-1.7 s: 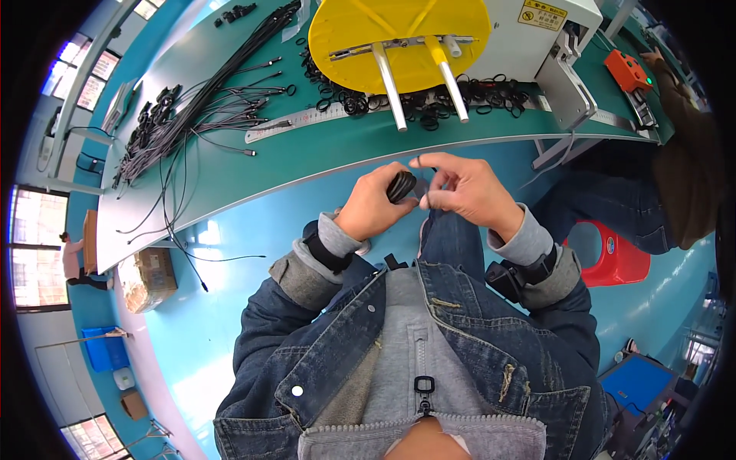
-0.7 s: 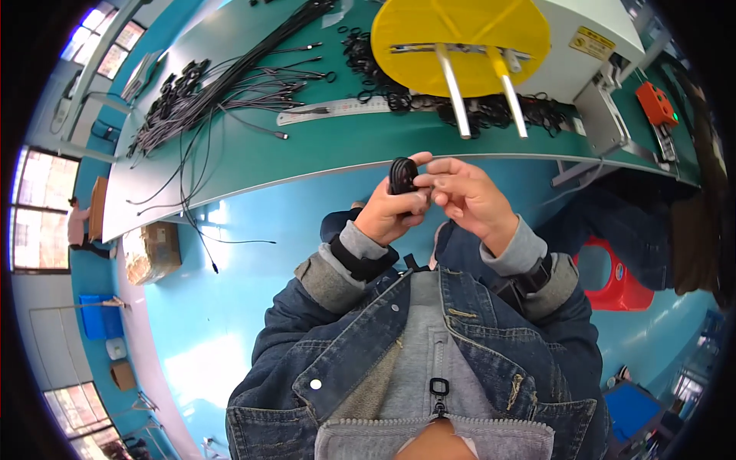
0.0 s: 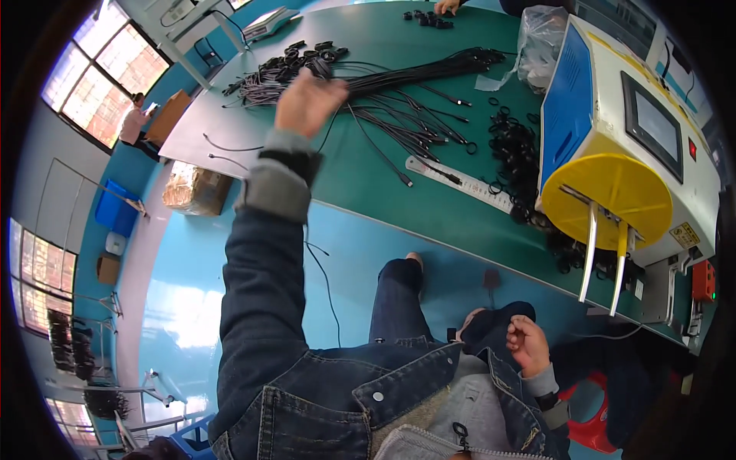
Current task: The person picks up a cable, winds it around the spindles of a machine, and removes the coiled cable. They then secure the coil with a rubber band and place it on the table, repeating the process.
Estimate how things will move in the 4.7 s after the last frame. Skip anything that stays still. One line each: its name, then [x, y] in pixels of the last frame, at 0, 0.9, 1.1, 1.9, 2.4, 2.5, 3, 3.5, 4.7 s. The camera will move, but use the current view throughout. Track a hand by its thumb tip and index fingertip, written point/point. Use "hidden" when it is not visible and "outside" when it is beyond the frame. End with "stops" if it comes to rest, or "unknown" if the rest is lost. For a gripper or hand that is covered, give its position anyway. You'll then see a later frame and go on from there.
black cable: hidden hidden [375, 31] [343, 216] [388, 287] [398, 299] [452, 315] [587, 229] [573, 232]
left hand: [310, 83]/[326, 84] [374, 78]/[372, 77] [338, 42]/[337, 41] [393, 254]/[402, 246] [446, 345]/[453, 336] [445, 372]/[455, 362] [536, 349]/[558, 332] [571, 227]/[573, 218] [564, 238]/[571, 221]
right hand: [515, 321]/[513, 320] [511, 313]/[510, 313] [512, 312]/[510, 312] [462, 286]/[436, 299] [506, 325]/[517, 302] [508, 340]/[515, 319] [551, 352]/[564, 337] [611, 267]/[619, 266] [561, 314]/[562, 315]

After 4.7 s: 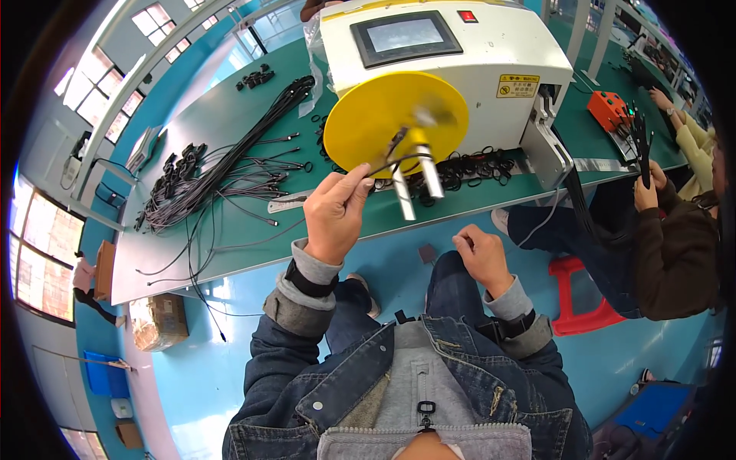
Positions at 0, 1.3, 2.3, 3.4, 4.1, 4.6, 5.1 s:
black cable: [374, 172] [415, 166] [450, 211] [402, 269] [403, 288] [402, 280] [404, 255]
left hand: [369, 183]/[365, 167] [401, 185]/[387, 139] [436, 232]/[424, 220] [418, 261]/[416, 277] [414, 304]/[406, 304] [410, 301]/[405, 300] [416, 275]/[419, 267]
right hand: [458, 239]/[462, 239] [420, 191]/[449, 131] [438, 214]/[450, 194] [411, 259]/[415, 247] [407, 283]/[407, 271] [407, 286]/[411, 276] [476, 184]/[479, 182]

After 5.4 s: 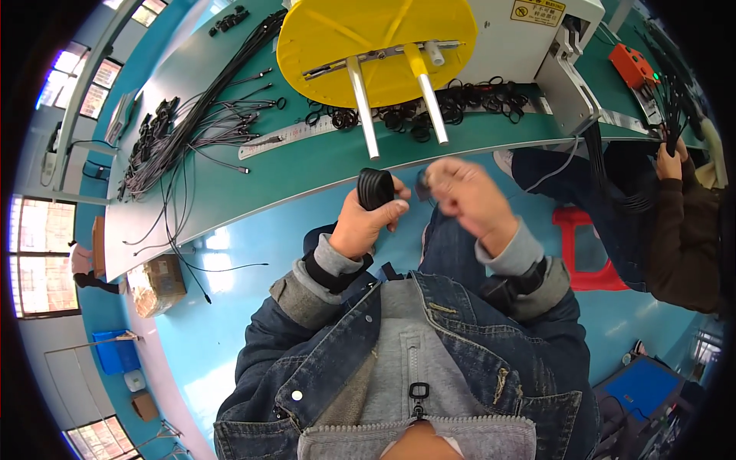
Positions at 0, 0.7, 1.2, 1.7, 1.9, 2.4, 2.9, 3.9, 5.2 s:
black cable: [375, 191] [390, 196] [415, 198] [408, 204] [410, 205] [413, 196] [412, 199] [389, 245] [177, 162]
black rubber band: [422, 184] [414, 226] [409, 205] hidden hidden hidden hidden hidden hidden
left hand: [407, 207]/[404, 193] [405, 207]/[400, 194] [419, 220]/[414, 192] [419, 234]/[425, 194] [420, 236]/[424, 208] [403, 216]/[405, 204] [404, 219]/[392, 198] [391, 261]/[382, 269] [231, 167]/[255, 166]
right hand: [434, 174]/[433, 180] [420, 226]/[412, 231] [415, 221]/[410, 173] [435, 199]/[430, 170] [431, 205]/[424, 183] [433, 191]/[439, 183] [432, 198]/[434, 183] [383, 235]/[393, 223] [284, 207]/[281, 159]

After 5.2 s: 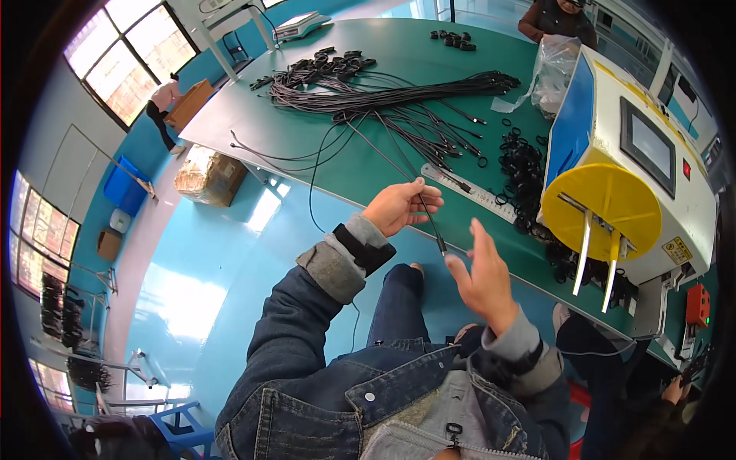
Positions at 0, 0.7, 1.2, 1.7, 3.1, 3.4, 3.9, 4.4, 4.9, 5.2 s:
black cable: [403, 175] [341, 136] [435, 120] [308, 153] [396, 293] outside [538, 364] [580, 267] [591, 255] [593, 241]
bundle of long black cables: [385, 98] [374, 112] [404, 86] [373, 84] [373, 84] [373, 84] [373, 84] [373, 84] hidden hidden
left hand: [421, 179]/[439, 197] [303, 95]/[311, 105] [310, 55]/[297, 53] [295, 81]/[294, 80] [320, 202]/[323, 208] outside/[348, 447] [519, 384]/[546, 350] [561, 266]/[570, 256] [583, 256]/[588, 246] [585, 245]/[589, 236]
right hand: [452, 255]/[478, 219] [383, 172]/[371, 177] [515, 119]/[499, 135] [428, 256]/[406, 243] [643, 445]/[632, 435] [659, 434]/[660, 421] [576, 369]/[580, 360] [609, 319]/[621, 307] [603, 276]/[612, 273] [601, 253]/[607, 261]

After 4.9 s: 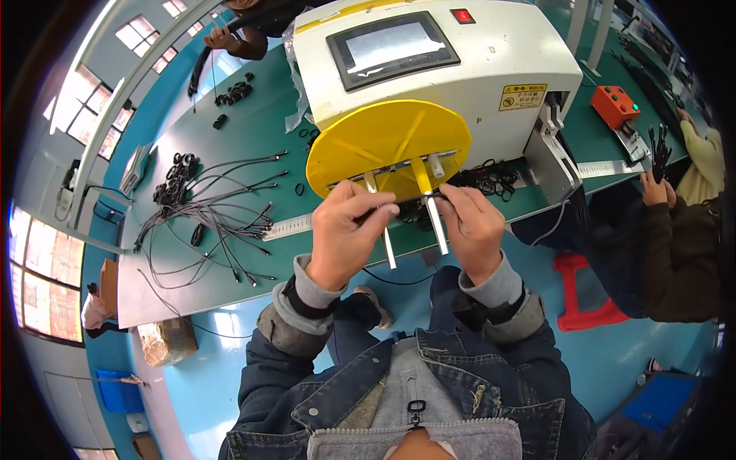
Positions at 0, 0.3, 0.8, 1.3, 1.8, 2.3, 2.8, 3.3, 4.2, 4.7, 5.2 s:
black cable: [405, 200] [404, 183] [389, 181] [388, 189] [402, 202] [426, 207] [412, 201] [411, 209] [417, 217] [421, 218] [440, 271]
left hand: [393, 212]/[390, 199] [393, 197]/[390, 186] [376, 193]/[374, 184] [364, 214]/[360, 200] [371, 237]/[366, 219] [412, 223]/[414, 196] [402, 222]/[395, 184] [401, 227]/[377, 177] [413, 239]/[404, 207] [418, 242]/[407, 210] [434, 295]/[429, 269]
right hand: [443, 201]/[447, 191] [430, 180]/[441, 181] [457, 241]/[469, 235] [462, 300]/[466, 296] [453, 296]/[455, 295] [443, 256]/[447, 245] [412, 226]/[427, 205] [416, 225]/[439, 163] [407, 221]/[422, 191] [404, 230]/[423, 210] [424, 273]/[437, 258]

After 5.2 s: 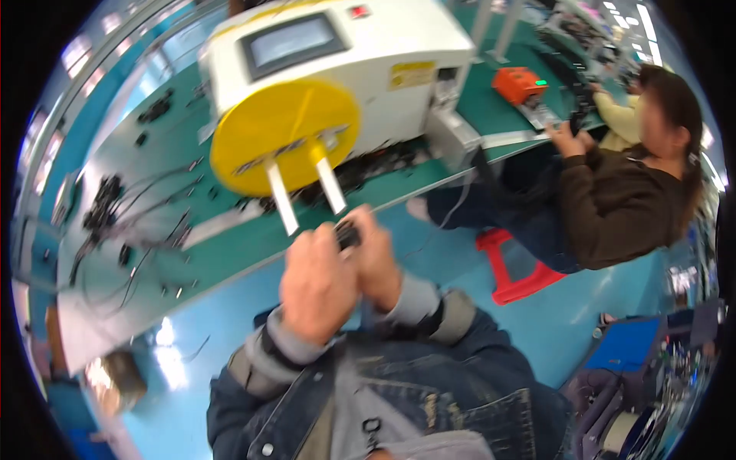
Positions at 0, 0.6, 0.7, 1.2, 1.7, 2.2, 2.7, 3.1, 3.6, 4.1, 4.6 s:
black cable: [346, 236] [341, 285] [343, 295] [352, 292] [359, 307] [342, 269] [317, 234] [317, 249] [342, 265] [353, 270] [308, 299]
black rubber band: hidden hidden hidden hidden hidden hidden [340, 232] [351, 271] [348, 283] hidden hidden
left hand: [344, 259]/[334, 232] [364, 312]/[351, 302] [358, 318]/[345, 306] [374, 316]/[368, 300] [372, 329]/[366, 328] [360, 282]/[359, 279] [339, 237]/[335, 232] [338, 257]/[334, 254] [357, 294]/[357, 281] [371, 292]/[362, 270] [327, 310]/[323, 314]
right hand: [332, 242]/[343, 226] [339, 274]/[347, 266] [340, 285]/[350, 278] [345, 281]/[354, 276] [362, 305]/[359, 291] [405, 176]/[410, 171] [351, 225]/[350, 230] [355, 277]/[351, 282] [347, 278]/[335, 256] [336, 271]/[347, 262] [353, 283]/[360, 284]

